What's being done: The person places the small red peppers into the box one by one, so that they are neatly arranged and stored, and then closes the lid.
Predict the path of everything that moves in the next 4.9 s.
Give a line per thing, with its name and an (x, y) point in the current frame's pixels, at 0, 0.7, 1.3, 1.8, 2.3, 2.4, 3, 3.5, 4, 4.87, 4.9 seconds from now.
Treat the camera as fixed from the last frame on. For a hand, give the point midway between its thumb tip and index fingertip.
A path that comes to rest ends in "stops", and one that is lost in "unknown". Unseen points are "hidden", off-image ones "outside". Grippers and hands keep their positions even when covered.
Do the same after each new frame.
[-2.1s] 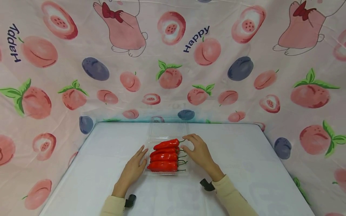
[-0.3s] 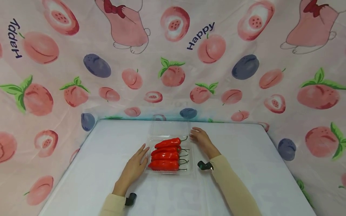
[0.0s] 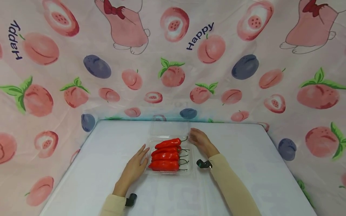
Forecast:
clear plastic box with hinged lid: (170, 147) (170, 145) (170, 141) stops
left hand: (150, 153) (150, 153) (151, 153) (150, 153) (150, 151) (150, 150) (144, 130) (144, 116) (146, 107) stops
right hand: (192, 130) (191, 128) (192, 125) (192, 125) (192, 123) (192, 124) (192, 124) (192, 124) (191, 124) (198, 116) (198, 115)

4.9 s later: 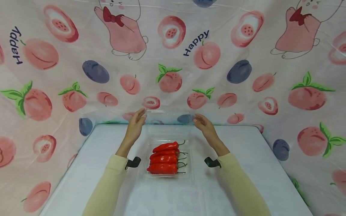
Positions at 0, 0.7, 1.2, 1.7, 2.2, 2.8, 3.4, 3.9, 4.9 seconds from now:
clear plastic box with hinged lid: (169, 144) (169, 145) (168, 148) (168, 149) stops
left hand: (146, 111) (144, 117) (142, 122) (143, 126) (142, 131) (142, 136) (143, 142) (145, 148) (146, 154)
right hand: (195, 118) (195, 116) (194, 121) (193, 126) (192, 132) (192, 138) (192, 143) (192, 146) (190, 153)

